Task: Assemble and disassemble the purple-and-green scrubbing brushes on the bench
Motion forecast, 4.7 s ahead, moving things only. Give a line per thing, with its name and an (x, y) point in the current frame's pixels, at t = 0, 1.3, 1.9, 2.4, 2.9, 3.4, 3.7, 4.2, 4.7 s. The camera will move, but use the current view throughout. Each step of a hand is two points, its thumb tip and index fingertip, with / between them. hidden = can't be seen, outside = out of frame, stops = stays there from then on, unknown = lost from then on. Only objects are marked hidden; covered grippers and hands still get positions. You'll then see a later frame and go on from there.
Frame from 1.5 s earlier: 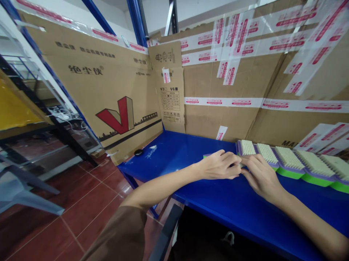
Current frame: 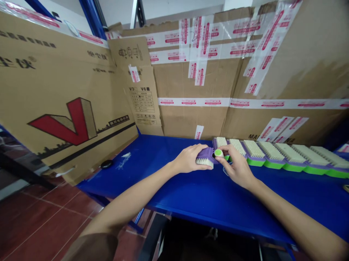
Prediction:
purple-and-green scrubbing brush: (206, 157) (192, 145) stops
small white roller with green end: (219, 154) (216, 160) (218, 159) (222, 161) (221, 163) (223, 162) (223, 160) (221, 161) (221, 166)
left hand: (212, 171)/(209, 148) (195, 140)/(190, 136) (194, 140)/(186, 132) stops
right hand: (217, 156)/(217, 154) (213, 163)/(216, 160) (216, 162)/(215, 158) (215, 164)/(214, 158) (215, 161)/(218, 155) (219, 155)/(225, 155) (223, 151)/(224, 152) (223, 157)/(220, 155) (219, 161)/(216, 156)

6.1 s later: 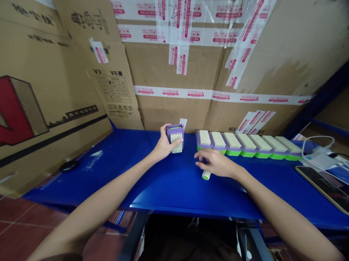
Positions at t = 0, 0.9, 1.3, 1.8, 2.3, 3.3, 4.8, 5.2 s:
purple-and-green scrubbing brush: (176, 138) (176, 136) (175, 135) (174, 134) (182, 143) (190, 147) (181, 148) (180, 154)
small white roller with green end: (207, 173) (206, 173) (205, 164) (212, 166) hidden hidden hidden hidden
left hand: (181, 139)/(171, 126) (181, 152)/(171, 133) (181, 148)/(172, 132) (173, 135)/(166, 125) (173, 136)/(179, 131) (187, 147)/(187, 140) (185, 152)/(188, 139) (186, 157)/(188, 146)
right hand: (196, 163)/(194, 160) (194, 174)/(200, 163) (197, 170)/(198, 160) (209, 156)/(207, 155) (198, 157)/(194, 149) (199, 153)/(195, 139) (195, 158)/(190, 149) (194, 160)/(191, 160)

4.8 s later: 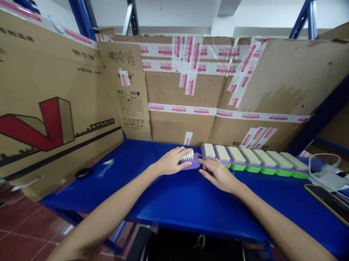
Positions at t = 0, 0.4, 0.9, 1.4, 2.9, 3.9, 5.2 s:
purple-and-green scrubbing brush: (187, 159) (186, 165) (186, 165) (182, 162) (199, 163) (205, 155) (194, 165)
left hand: (191, 164)/(193, 151) (192, 169)/(194, 158) (186, 175)/(187, 154) (172, 170)/(179, 152) (198, 163)/(191, 140) (197, 164)/(194, 144) (195, 176)/(194, 147)
right hand: (200, 170)/(196, 161) (200, 173)/(196, 172) (199, 174)/(198, 176) (199, 175)/(192, 164) (202, 164)/(204, 153) (210, 156)/(211, 154) (205, 172)/(203, 156)

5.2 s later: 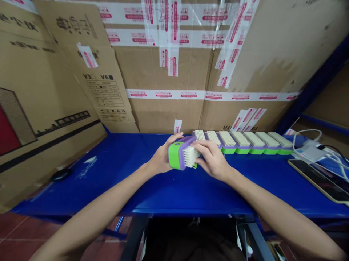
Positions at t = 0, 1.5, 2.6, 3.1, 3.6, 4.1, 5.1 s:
purple-and-green scrubbing brush: (183, 154) (179, 140) (185, 142) (185, 145) (187, 148) (179, 145) (182, 142)
left hand: (186, 165)/(181, 135) (174, 136)/(176, 133) (169, 132)/(182, 140) (169, 134)/(181, 139) (180, 155)/(185, 142) (186, 161)/(180, 138) (169, 133)/(180, 137)
right hand: (195, 160)/(191, 144) (196, 151)/(194, 137) (195, 155)/(197, 135) (195, 159)/(195, 137) (204, 150)/(200, 132) (190, 165)/(195, 133) (192, 161)/(184, 150)

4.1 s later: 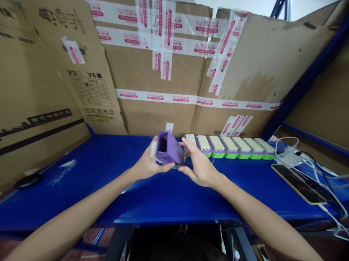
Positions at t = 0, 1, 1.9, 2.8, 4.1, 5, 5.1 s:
purple-and-green scrubbing brush: (167, 149) (171, 145) (174, 150) (178, 155) stops
left hand: (174, 166)/(170, 142) (157, 136)/(169, 140) (171, 160)/(174, 145) (171, 160)/(179, 150) (175, 163)/(181, 146) (173, 155)/(179, 141) (173, 155)/(180, 142)
right hand: (177, 170)/(184, 137) (181, 166)/(173, 154) (184, 155)/(182, 143) (172, 169)/(182, 141) (178, 161)/(184, 149) (180, 163)/(183, 149) (182, 163)/(184, 150)

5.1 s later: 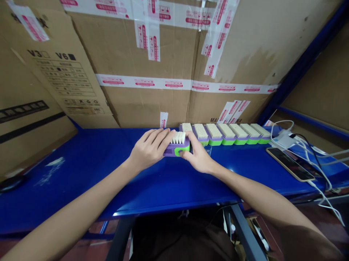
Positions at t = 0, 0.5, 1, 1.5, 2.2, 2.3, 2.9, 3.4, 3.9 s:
left hand: (170, 146)/(176, 132) (169, 147)/(178, 135) (168, 146)/(178, 135) (166, 144)/(176, 135) (169, 148)/(174, 135) (169, 148)/(174, 134) (171, 154)/(173, 136) (170, 155)/(173, 138) (173, 153)/(174, 133)
right hand: (180, 153)/(181, 140) (182, 156)/(181, 142) (169, 157)/(179, 136) (170, 153)/(177, 139) (172, 154)/(176, 140) (173, 154)/(176, 140) (175, 155)/(177, 141) (174, 156)/(179, 144) (174, 153)/(179, 135)

